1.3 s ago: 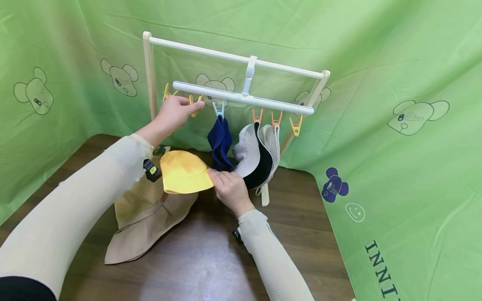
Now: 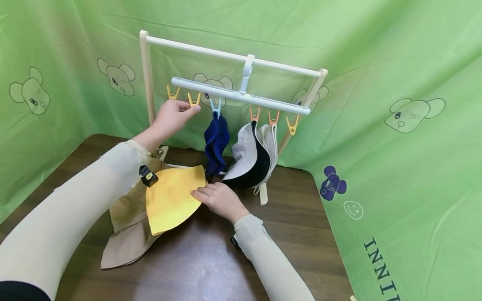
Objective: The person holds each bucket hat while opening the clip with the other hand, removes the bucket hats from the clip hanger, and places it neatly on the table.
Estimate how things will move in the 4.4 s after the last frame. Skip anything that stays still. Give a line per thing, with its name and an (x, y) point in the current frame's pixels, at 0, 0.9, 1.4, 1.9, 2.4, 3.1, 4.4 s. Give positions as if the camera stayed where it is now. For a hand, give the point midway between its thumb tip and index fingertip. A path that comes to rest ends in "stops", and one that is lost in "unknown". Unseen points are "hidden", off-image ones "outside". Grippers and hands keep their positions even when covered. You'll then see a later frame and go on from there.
yellow bucket hat: (172, 198) (167, 204) (167, 206) (167, 207) (167, 208) (171, 209) (171, 209)
left hand: (211, 109) (213, 112) (211, 114) (212, 118) (214, 118) (214, 125) (216, 134)
right hand: (209, 194) (203, 202) (201, 205) (204, 205) (205, 205) (207, 203) (221, 174)

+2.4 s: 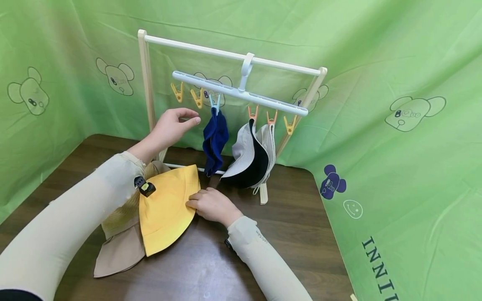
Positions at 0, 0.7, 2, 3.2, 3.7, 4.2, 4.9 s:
left hand: (213, 117) (213, 125) (215, 133) (222, 115) (225, 106) (227, 100) (230, 97)
right hand: (205, 205) (207, 203) (221, 174) (227, 164) (227, 163) stops

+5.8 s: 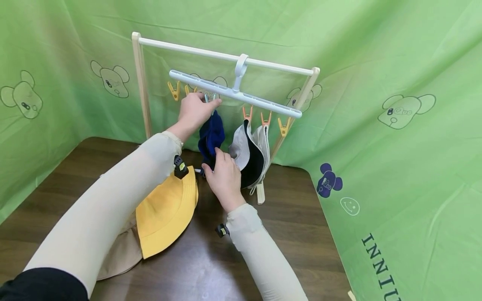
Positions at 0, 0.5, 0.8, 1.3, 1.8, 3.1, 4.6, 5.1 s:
navy blue bucket hat: (212, 140) (212, 141) (211, 140) (210, 143) (211, 143) (212, 145) (219, 149) (222, 150)
light blue hanger clip: (212, 103) (211, 103) (211, 104) (211, 104) (211, 105) (212, 107) (216, 112) (218, 113)
right hand: (222, 155) (221, 153) (223, 152) (227, 156) (228, 158) (231, 158) (240, 162) (244, 163)

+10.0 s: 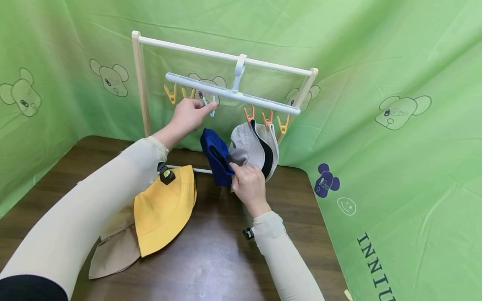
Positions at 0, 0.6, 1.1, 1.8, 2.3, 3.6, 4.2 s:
navy blue bucket hat: (216, 157) (216, 157) (215, 156) (211, 158) (207, 163) (189, 200) (189, 207)
left hand: (222, 111) (220, 117) (207, 130) (183, 149) (173, 155) (171, 157) (167, 156)
right hand: (246, 167) (247, 166) (245, 166) (242, 169) (239, 172) (227, 189) (224, 196)

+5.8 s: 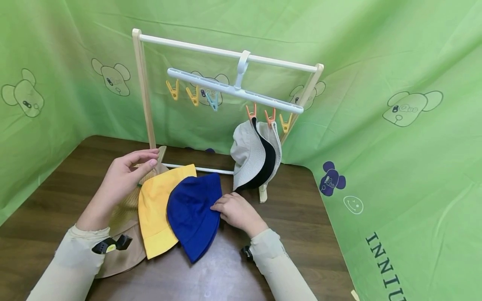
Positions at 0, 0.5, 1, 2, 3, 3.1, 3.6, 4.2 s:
left hand: (171, 159) (173, 161) (175, 163) (176, 165) (184, 169) (189, 170) (206, 171) (230, 154)
right hand: (228, 211) (229, 213) (229, 214) (243, 193) (264, 175) (267, 174) (274, 169) (278, 161)

